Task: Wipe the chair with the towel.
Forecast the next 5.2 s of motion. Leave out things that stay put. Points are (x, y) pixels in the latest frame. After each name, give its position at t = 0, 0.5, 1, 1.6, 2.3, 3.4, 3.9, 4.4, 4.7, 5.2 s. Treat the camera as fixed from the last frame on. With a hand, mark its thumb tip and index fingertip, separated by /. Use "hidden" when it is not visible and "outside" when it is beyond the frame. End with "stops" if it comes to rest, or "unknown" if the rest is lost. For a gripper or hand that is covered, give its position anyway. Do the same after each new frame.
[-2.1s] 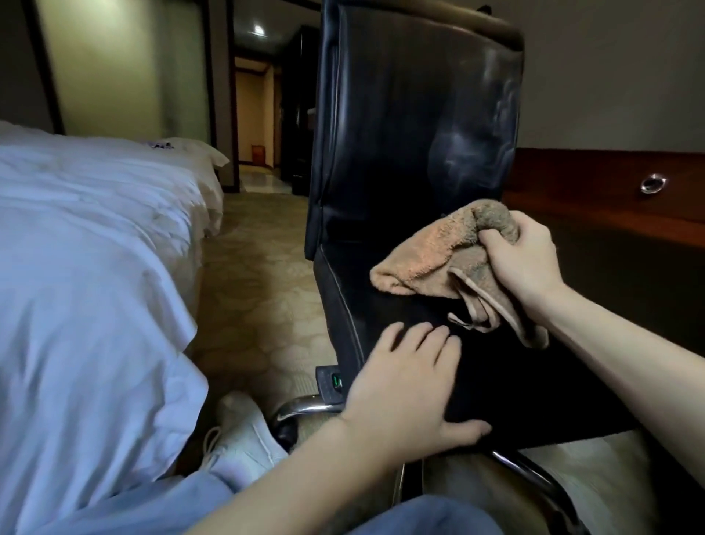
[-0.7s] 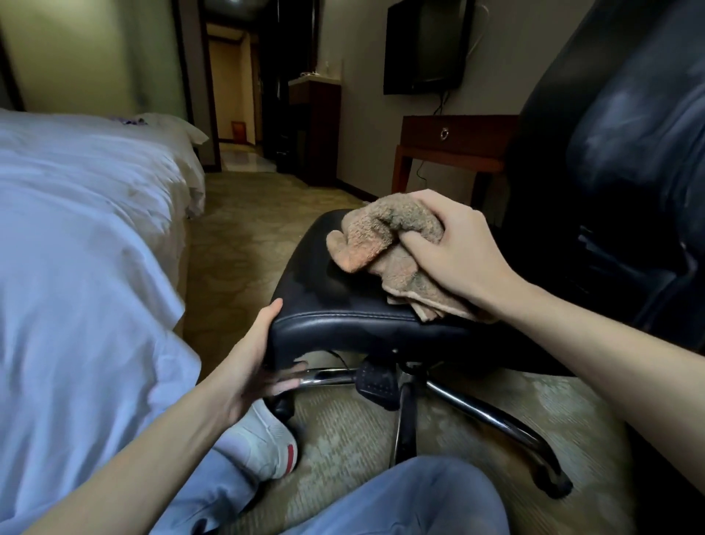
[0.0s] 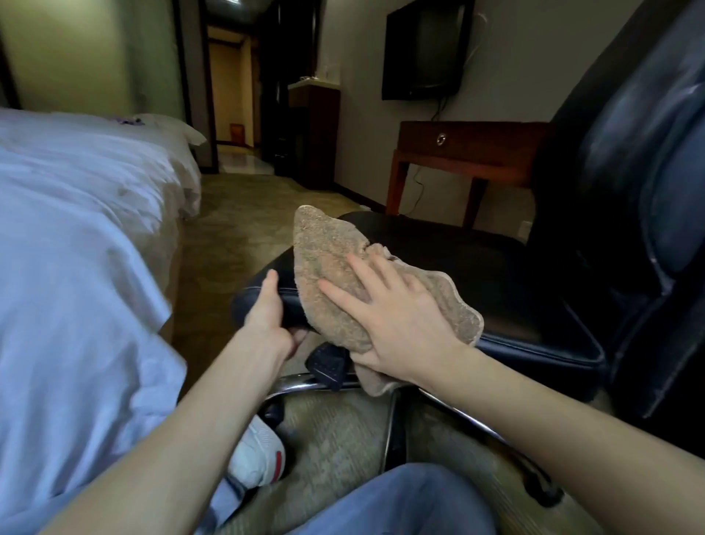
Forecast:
pinkish-brown towel: (369, 292) (452, 304) (470, 271) (440, 289) (529, 259) (567, 275) (540, 253) (519, 237) (515, 234) (471, 203)
black leather swivel chair: (479, 298) (500, 295) (496, 291) (484, 303) (500, 308) stops
left hand: (283, 266)/(294, 291) (331, 266)/(334, 288) (367, 303)/(371, 309) (323, 325)/(324, 334) (447, 284)/(428, 274) (492, 327)/(454, 289) (490, 332)/(456, 288) (459, 254)/(437, 248) (436, 268)/(428, 253) (438, 271)/(432, 254)
right hand: (341, 352)/(322, 275) (436, 325)/(434, 294) (491, 273)/(482, 260) (453, 282)/(462, 289) (518, 288)/(517, 279) (574, 310)/(542, 275) unknown

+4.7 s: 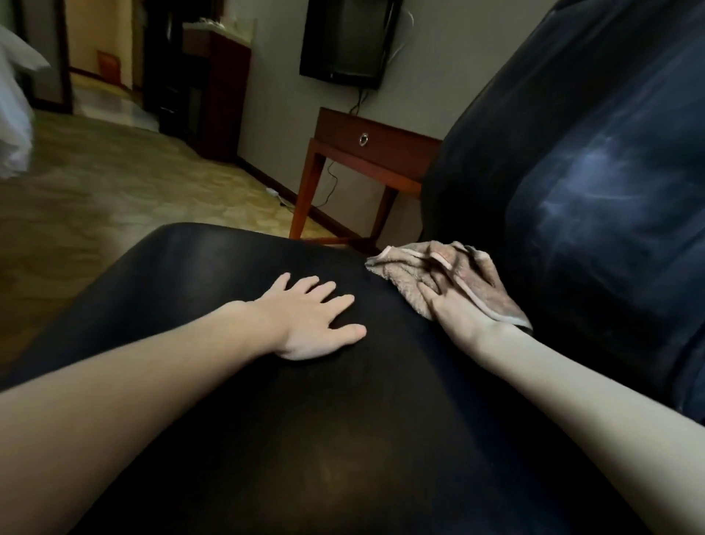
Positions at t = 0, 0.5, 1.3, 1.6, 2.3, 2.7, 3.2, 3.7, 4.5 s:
pinkish-brown towel: (446, 278) (399, 230) (501, 338) (482, 316) (462, 311) (454, 309) (550, 422) (569, 436) outside
left hand: (363, 326)/(352, 294) (366, 330)/(355, 296) (358, 313)/(342, 287) (359, 316)/(344, 286) (362, 328)/(351, 294) (353, 316)/(339, 290) (332, 306)/(319, 287) (463, 407)/(420, 399) (530, 461)/(471, 409)
right hand: (433, 278)/(432, 260) (382, 231)/(388, 224) (492, 365)/(476, 323) (447, 326)/(431, 291) unknown

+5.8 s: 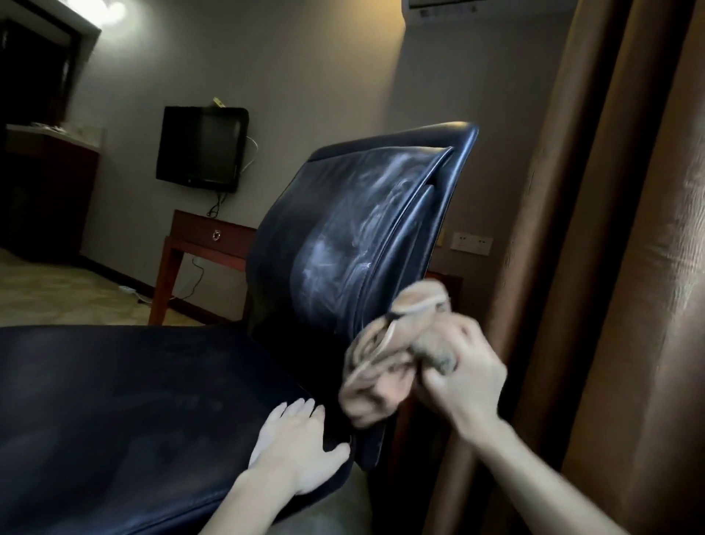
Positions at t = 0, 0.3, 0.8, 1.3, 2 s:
pinkish-brown towel: (394, 351) (459, 223) (383, 379) (403, 374) (365, 489)
left hand: (346, 421)/(319, 390) (345, 444)/(321, 395) (342, 450)/(321, 418) (342, 457)/(322, 423) (335, 458)/(320, 429)
right hand: (432, 366)/(427, 324) (449, 217)/(441, 202) (398, 363)/(389, 348) (416, 345)/(404, 337) (379, 484)/(374, 482)

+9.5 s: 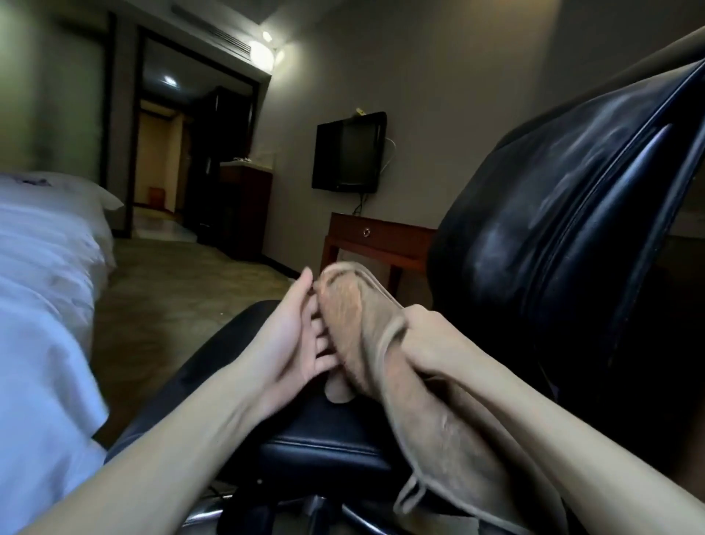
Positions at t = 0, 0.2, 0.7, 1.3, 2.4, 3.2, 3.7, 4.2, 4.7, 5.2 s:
pinkish-brown towel: (402, 386) (376, 314) (367, 328) (320, 275) (309, 234) (316, 314) (301, 381) (326, 392) (389, 272) (481, 278)
left hand: (312, 271)/(348, 293) (368, 221)/(370, 233) (324, 255)/(328, 269) (238, 157)/(238, 193) (220, 103)/(222, 115) (292, 172)/(289, 191) (219, 324)/(210, 328) (318, 426)/(313, 361) (402, 228)/(395, 232) (509, 252)/(484, 232)
right hand: (385, 324)/(384, 348) (421, 274)/(412, 314) (397, 229)/(396, 232) (424, 154)/(415, 153) (428, 161)/(418, 161) (390, 263)/(397, 257) (390, 321)/(405, 312) (346, 399)/(335, 372) (465, 244)/(464, 243) (612, 209)/(653, 199)

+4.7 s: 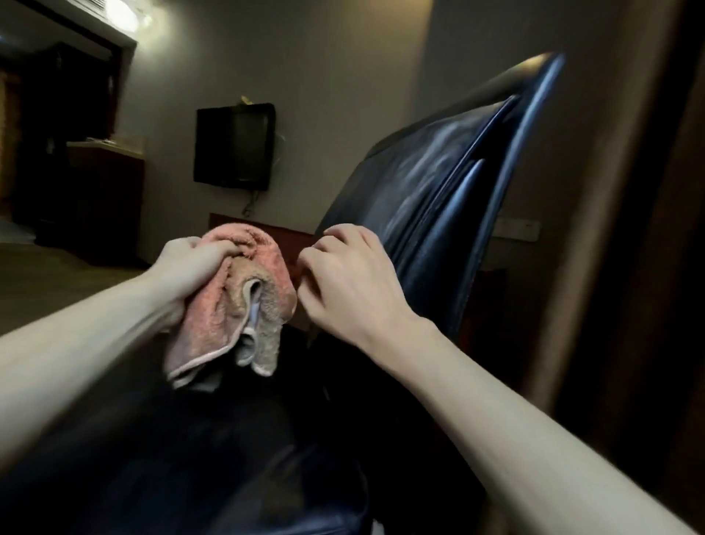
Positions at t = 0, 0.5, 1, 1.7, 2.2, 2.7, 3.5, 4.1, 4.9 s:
pinkish-brown towel: (233, 303) (337, 303) (337, 368) (337, 352) (340, 338) (331, 276) (354, 262) (349, 312) (367, 217)
left hand: (247, 252)/(241, 255) (360, 276)/(341, 253) (338, 307)/(335, 313) (343, 319)/(337, 314) (385, 297)/(347, 265) (353, 241)/(336, 236) (395, 216)/(387, 202) (381, 271)/(377, 239) (403, 181)/(391, 162)
right hand: (304, 276)/(309, 272) (442, 238)/(477, 225) (454, 238)/(455, 234) (448, 241)/(448, 234) (452, 239)/(444, 243) (454, 239)/(443, 244) (449, 238)/(442, 236) (441, 249)/(434, 246) (449, 160)/(438, 177)

